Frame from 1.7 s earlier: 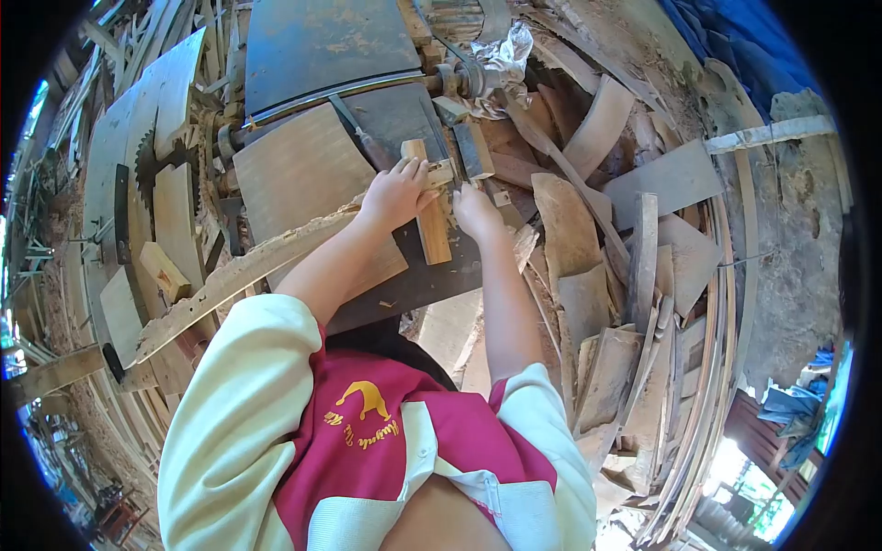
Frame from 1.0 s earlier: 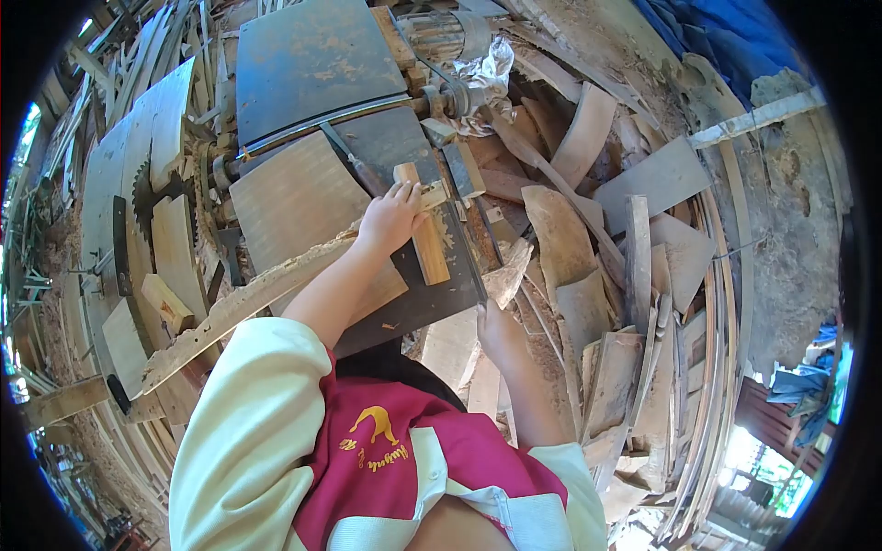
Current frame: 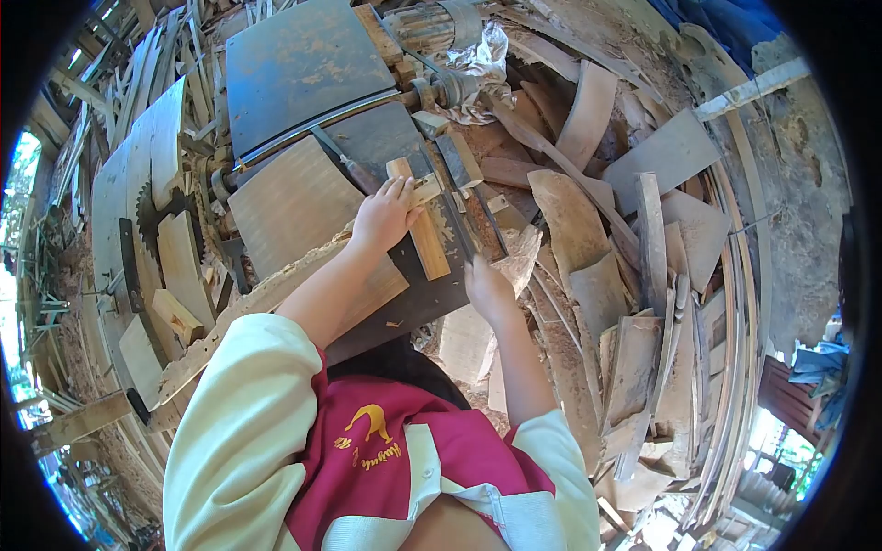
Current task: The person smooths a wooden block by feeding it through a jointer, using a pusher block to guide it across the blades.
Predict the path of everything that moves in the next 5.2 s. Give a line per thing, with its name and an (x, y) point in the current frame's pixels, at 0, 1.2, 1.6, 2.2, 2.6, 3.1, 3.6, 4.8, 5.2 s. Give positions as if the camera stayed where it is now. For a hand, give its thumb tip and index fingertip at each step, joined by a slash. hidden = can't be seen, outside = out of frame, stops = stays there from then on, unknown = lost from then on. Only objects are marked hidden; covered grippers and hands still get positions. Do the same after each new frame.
long metal file: (452, 214) (450, 196) (447, 179) (454, 217) (452, 184) (475, 258) (456, 208) (455, 203) (464, 235)
long rough-edged wooden strip: (278, 285) (278, 278) (275, 289) (281, 311) stops
left hand: (419, 208)/(409, 178) (416, 201)/(406, 173) (420, 213)/(410, 182) (441, 253)/(434, 218) stops
right hand: (468, 267)/(475, 271) (467, 247)/(474, 254) (459, 234)/(460, 237) (468, 268)/(473, 275) (459, 236)/(463, 239) (483, 306)/(491, 309) (469, 260)/(475, 265) (464, 258)/(474, 263) (472, 289)/(481, 292)

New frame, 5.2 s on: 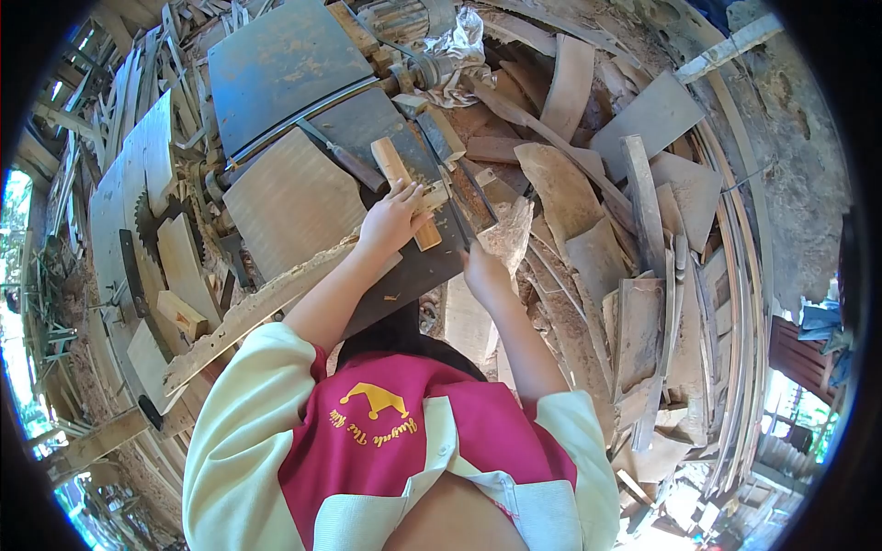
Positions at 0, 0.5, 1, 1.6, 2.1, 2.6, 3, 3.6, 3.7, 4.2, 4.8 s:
long metal file: (451, 204) (451, 200) (446, 198) (449, 192) (448, 194) (448, 194) (444, 184) (446, 185) (436, 168) (462, 219) (427, 160)
left hand: (429, 215)/(419, 186) (428, 215)/(420, 187) (427, 214)/(418, 187) (427, 215)/(419, 186) (427, 215)/(419, 187) (427, 215)/(418, 187) (424, 208)/(415, 180) (423, 208)/(414, 180) (423, 208)/(413, 179) (423, 208)/(414, 180) (414, 196)/(404, 170)
right hand: (464, 254)/(474, 257) (463, 247)/(474, 250) (458, 242)/(467, 245) (464, 239)/(473, 244) (459, 238)/(467, 241) (462, 238)/(469, 243) (455, 230)/(463, 234) (461, 233)/(469, 237) (451, 215)/(459, 220) (472, 264)/(482, 267) (446, 213)/(454, 217)

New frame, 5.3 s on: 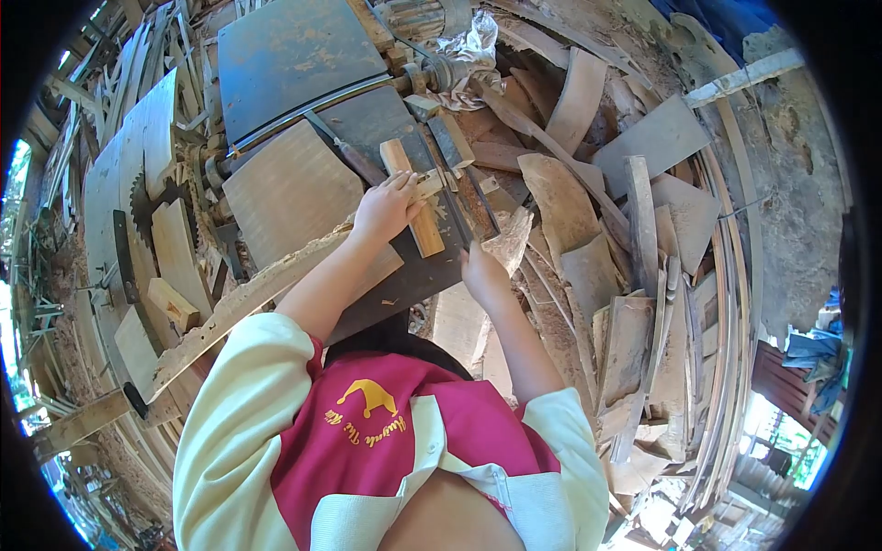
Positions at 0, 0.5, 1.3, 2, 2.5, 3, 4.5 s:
long metal file: (451, 201) (449, 193) (451, 206) (432, 158) (460, 218) (458, 216) (454, 207)
right hand: (463, 251)/(472, 256) (464, 240)/(471, 247) (466, 253)/(473, 258) (448, 204)/(454, 212) (479, 263)/(485, 269) (477, 259)/(484, 266) (470, 250)/(477, 255)

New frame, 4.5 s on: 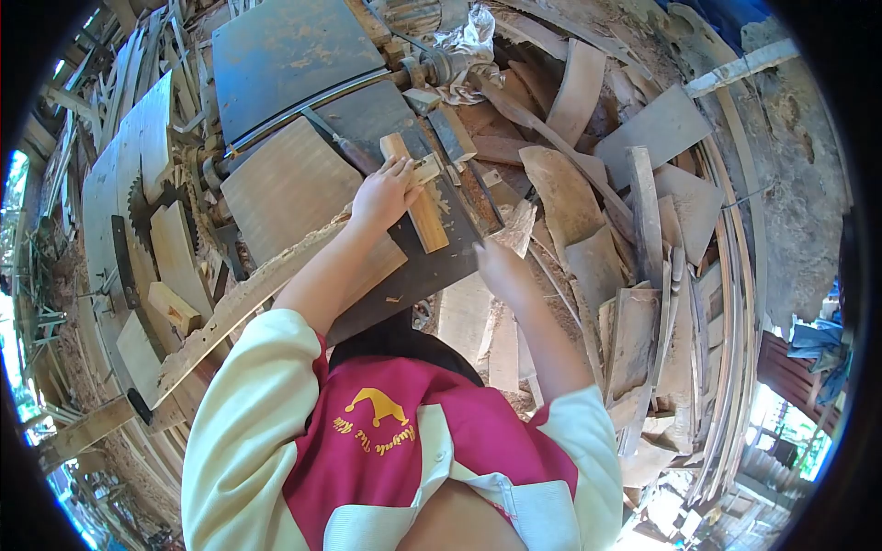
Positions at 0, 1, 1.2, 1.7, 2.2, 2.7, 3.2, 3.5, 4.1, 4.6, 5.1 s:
long metal file: (458, 201) (432, 147) (460, 208) (439, 164) (426, 136) (455, 196) (462, 220) (438, 165) (454, 203) (447, 189) (426, 137)
right hand: (475, 244)/(482, 249) (448, 195)/(452, 200) (476, 250)/(482, 255) (455, 208)/(461, 213) (443, 180)/(447, 188) (471, 237)/(476, 242) (485, 272)/(491, 276) (455, 209)/(460, 213) (474, 251)/(480, 255) (462, 236)/(471, 240) (440, 183)/(447, 189)

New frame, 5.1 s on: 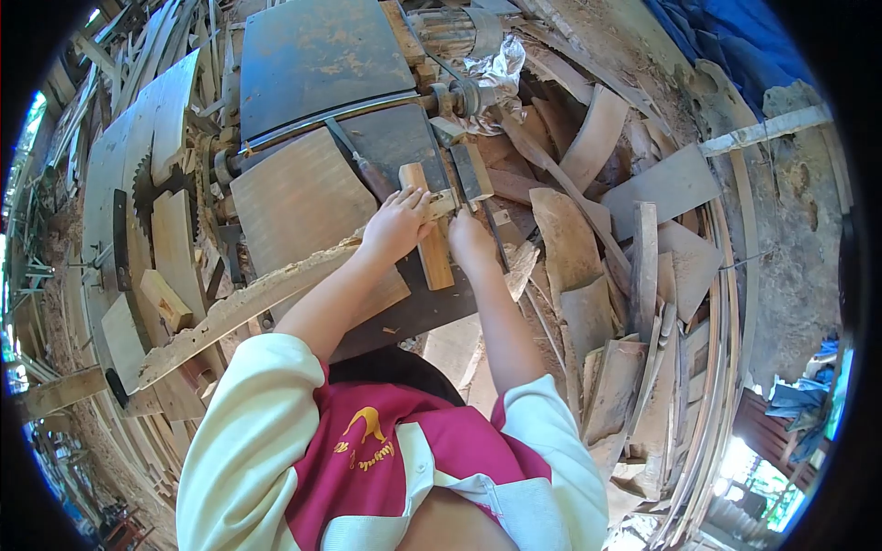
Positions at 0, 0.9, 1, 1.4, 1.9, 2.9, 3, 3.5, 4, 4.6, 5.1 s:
long metal file: (448, 172) (452, 187) (460, 223) (456, 206) (469, 258) (456, 216) (448, 180) (473, 256) (466, 244) (455, 201) (456, 196)
right hand: (455, 222)/(460, 228) (461, 239)/(464, 245) (468, 275)/(474, 280) (465, 253)/(471, 258) (479, 311)/(485, 316) (468, 265)/(473, 269) (457, 232)/(461, 236) (488, 313)/(494, 318) (481, 295)/(487, 301) (465, 253)/(472, 256) (466, 248)/(473, 253)

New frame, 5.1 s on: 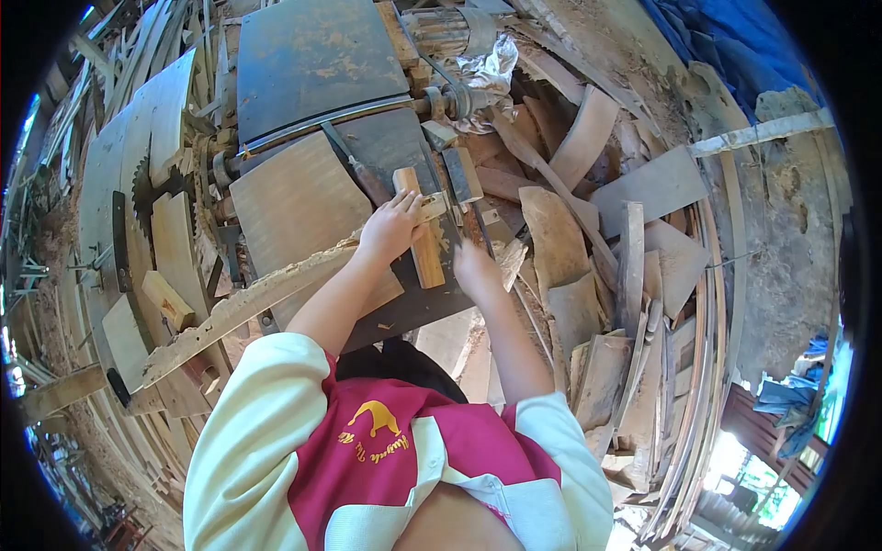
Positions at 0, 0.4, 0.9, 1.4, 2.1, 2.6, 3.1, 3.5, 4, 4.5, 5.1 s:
long metal file: (448, 201) (448, 201) (445, 192) (459, 243) (454, 232) (442, 184) (457, 243) (442, 177) (452, 226) (451, 221) (442, 184)
right hand: (457, 250)/(463, 254) (454, 249)/(459, 253) (453, 236)/(455, 241) (470, 287)/(474, 292) (460, 280)/(466, 284) (447, 229)/(451, 235) (466, 292)/(470, 295) (443, 217)/(447, 222) (460, 272)/(466, 276) (457, 268)/(462, 272) (446, 222)/(450, 230)

